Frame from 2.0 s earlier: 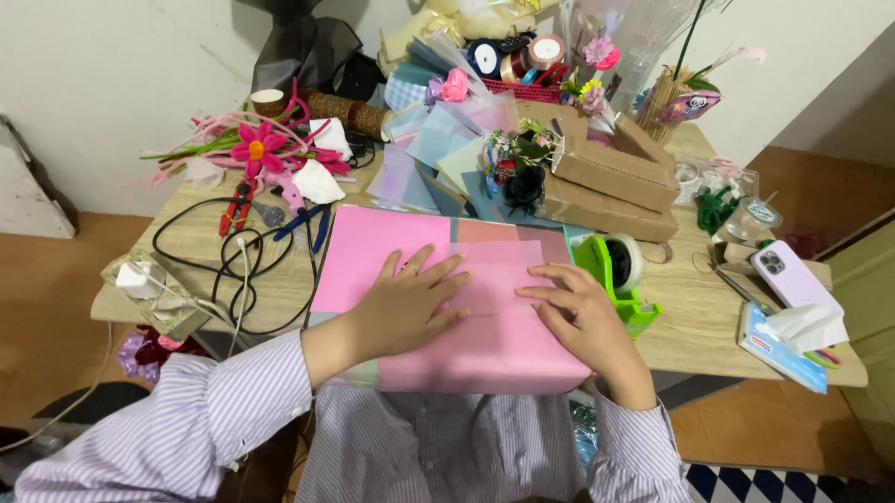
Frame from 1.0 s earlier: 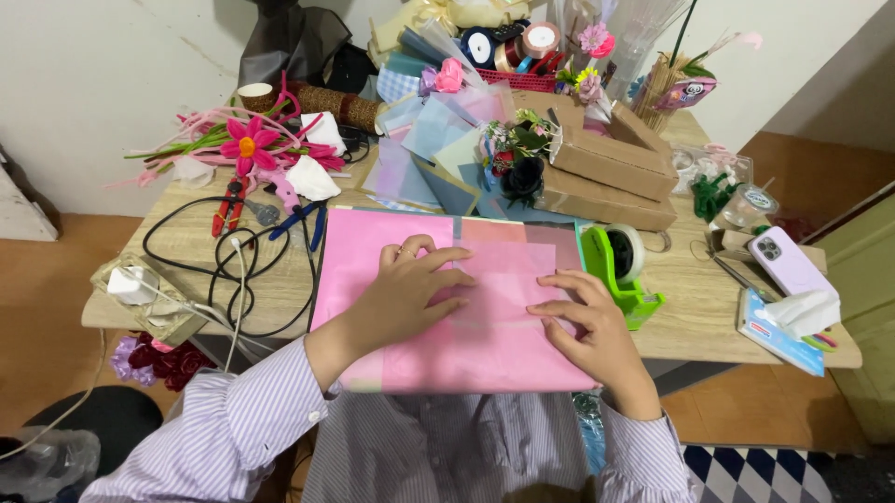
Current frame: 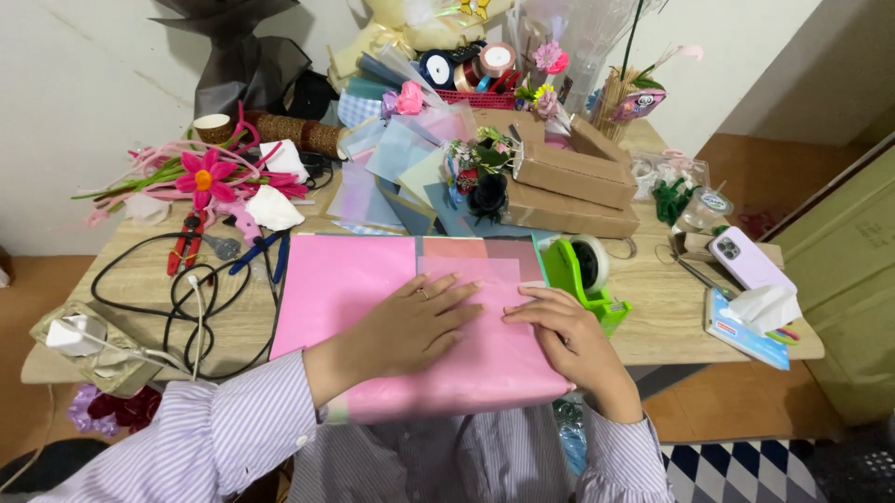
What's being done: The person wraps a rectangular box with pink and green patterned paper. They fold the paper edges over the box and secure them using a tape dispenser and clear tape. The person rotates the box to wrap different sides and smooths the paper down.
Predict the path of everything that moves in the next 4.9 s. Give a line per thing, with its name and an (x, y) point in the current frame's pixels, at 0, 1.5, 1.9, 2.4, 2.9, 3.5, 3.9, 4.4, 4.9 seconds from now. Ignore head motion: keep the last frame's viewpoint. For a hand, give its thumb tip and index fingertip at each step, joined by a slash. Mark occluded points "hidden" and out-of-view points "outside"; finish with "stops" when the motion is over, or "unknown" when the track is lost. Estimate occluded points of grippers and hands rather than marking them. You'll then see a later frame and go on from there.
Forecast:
strip of clear tape: hidden hidden hidden (625, 327) (616, 326) (604, 356) (581, 339) (477, 315) (462, 320)
left hand: (462, 332)/(480, 311) (468, 340)/(483, 320) (467, 336)/(482, 318) (468, 337)/(487, 316) (468, 336)/(485, 315) (470, 336)/(487, 318) (469, 338)/(490, 319) (460, 342)/(477, 314) (451, 330)/(445, 327)
right hand: (542, 323)/(508, 319) (614, 276)/(612, 286) (659, 302)/(648, 321) (626, 334)/(621, 352) (615, 330)/(609, 339) (615, 355)/(608, 360) (597, 336)/(587, 332) (485, 323)/(482, 330) (479, 326)/(478, 334)

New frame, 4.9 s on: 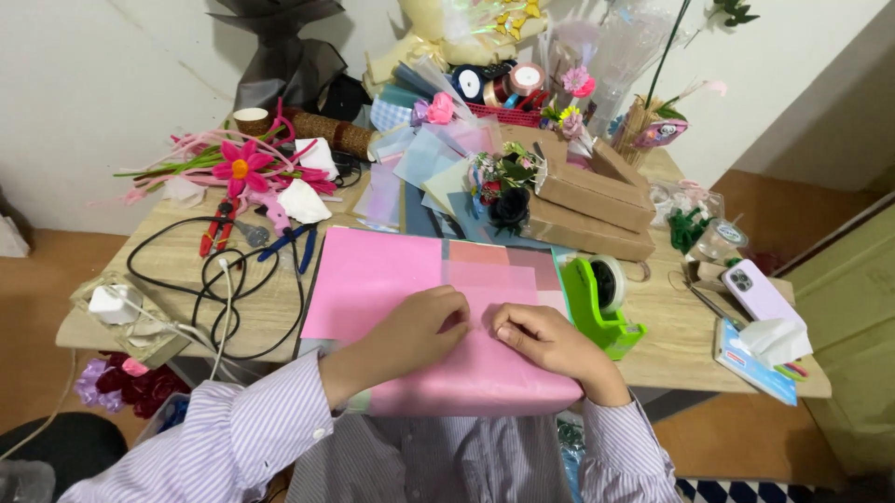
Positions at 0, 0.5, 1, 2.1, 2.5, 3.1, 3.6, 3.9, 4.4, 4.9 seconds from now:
left hand: (467, 330)/(462, 327) (466, 323)/(450, 333) (464, 333)/(450, 340) (443, 336)/(462, 329) (448, 352)/(457, 341) (540, 392)/(518, 333) (533, 383)/(517, 318) (540, 364)/(518, 304) stops
right hand: (496, 329)/(493, 336) (492, 326)/(496, 334) (495, 333)/(498, 311) (504, 332)/(514, 318) (514, 334)/(521, 323) (514, 314)/(532, 309) (637, 306)/(617, 316) (629, 303)/(634, 333) (645, 345)/(635, 361) (633, 344)/(626, 354)

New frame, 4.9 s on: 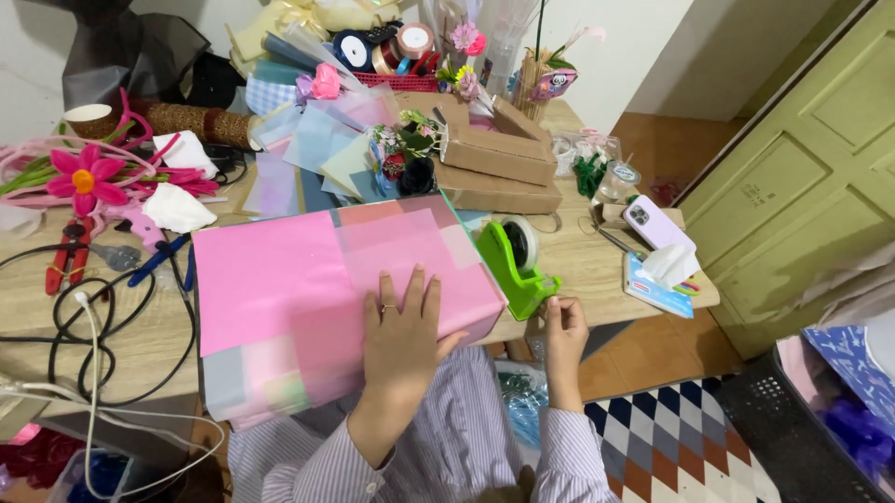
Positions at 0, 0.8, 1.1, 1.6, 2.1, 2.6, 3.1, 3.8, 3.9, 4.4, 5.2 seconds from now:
strip of clear tape: (551, 295) (481, 335) (424, 333) (354, 248) (348, 253) (349, 259) (344, 259) hidden hidden hidden hidden
left hand: (464, 333)/(434, 279) (481, 357)/(466, 322) (426, 336)/(418, 335) (340, 237)/(341, 239) (344, 244)/(342, 243) (346, 246)/(342, 247) (328, 244)/(316, 228) (424, 311)/(416, 272) (440, 300)/(428, 258) (440, 303)/(435, 260) (441, 303)/(437, 260)
right hand: (554, 297)/(549, 307) (494, 340)/(491, 346) (434, 346)/(429, 343) (360, 280)/(355, 239) (355, 268)/(363, 256) (349, 277)/(360, 263) (355, 279)/(365, 264) (469, 267)/(470, 242) (469, 272)/(472, 249) (546, 263)/(542, 274) (577, 283)/(566, 294)

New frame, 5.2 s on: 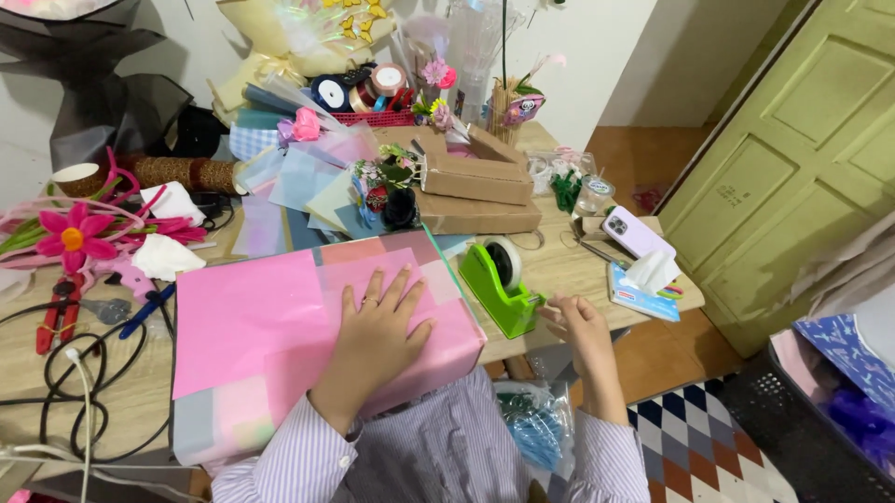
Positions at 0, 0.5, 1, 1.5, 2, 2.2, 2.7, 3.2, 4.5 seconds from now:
strip of clear tape: (543, 300) (535, 310) (537, 311) (538, 310) (540, 318) (545, 314) (437, 262) (433, 260) (426, 275)
left hand: (428, 327)/(421, 285) (425, 327)/(419, 285) (427, 314)/(420, 281) (418, 293)/(420, 275) (416, 288)/(419, 274) (414, 288)/(424, 280) (432, 258)/(440, 258) (427, 255)/(433, 251) (409, 263)/(416, 267)
right hand: (558, 296)/(550, 308) (540, 314)/(545, 333) (541, 316)/(545, 336) (541, 315)/(543, 334) (539, 322)/(544, 344) (547, 319)/(553, 342) (440, 264)/(446, 274) (433, 260)/(437, 273) (430, 289)/(444, 277)

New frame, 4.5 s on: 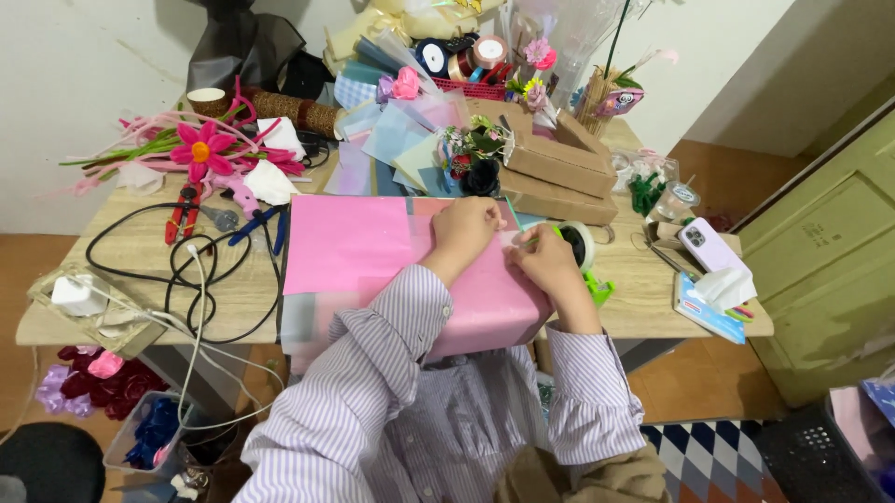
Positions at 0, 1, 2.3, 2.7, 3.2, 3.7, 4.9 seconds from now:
strip of clear tape: hidden hidden (616, 293) (603, 305) (601, 301) (597, 310) (450, 184)
left hand: (495, 223)/(500, 227) (506, 243)/(504, 205) (591, 305)/(590, 274) (598, 306)/(588, 289) (604, 307)/(599, 297) (602, 316)/(597, 316) (435, 187)/(430, 176)
right hand: (509, 251)/(523, 244) (519, 267)/(524, 244) (633, 292)/(633, 310) (608, 310)/(598, 322) (597, 310)/(589, 319) (605, 325)/(593, 329) (467, 184)/(461, 180)

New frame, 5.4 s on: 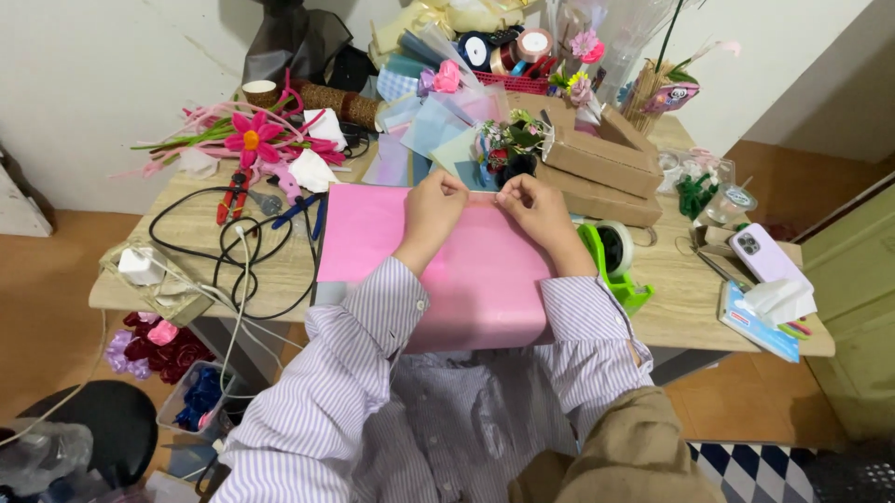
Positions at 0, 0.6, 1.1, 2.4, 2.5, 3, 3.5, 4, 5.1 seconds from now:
box wrapped in pink patchwork paper: (445, 267) (445, 267) (445, 267) (438, 273) (440, 271) (443, 262) (437, 268) (413, 268) (445, 300)
translucent pink paper piece: (485, 235) (485, 235) (485, 235) (487, 243) (487, 238) (490, 233) (493, 262) (467, 238) (462, 299)
left hand: (464, 194)/(465, 193) (463, 206)/(459, 190) (462, 205)/(468, 201) (303, 306)/(300, 277) (339, 302)/(304, 268) (295, 269)/(298, 252) (315, 318)/(307, 273) (289, 300)/(272, 261) (466, 191)/(453, 176)
right hand: (499, 197)/(503, 194) (497, 207)/(498, 204) (500, 204)/(506, 194) (566, 310)/(567, 277) (556, 306)/(570, 274) (588, 303)/(572, 275) (561, 347)/(572, 290) (562, 322)/(547, 280) (542, 340)/(546, 310)

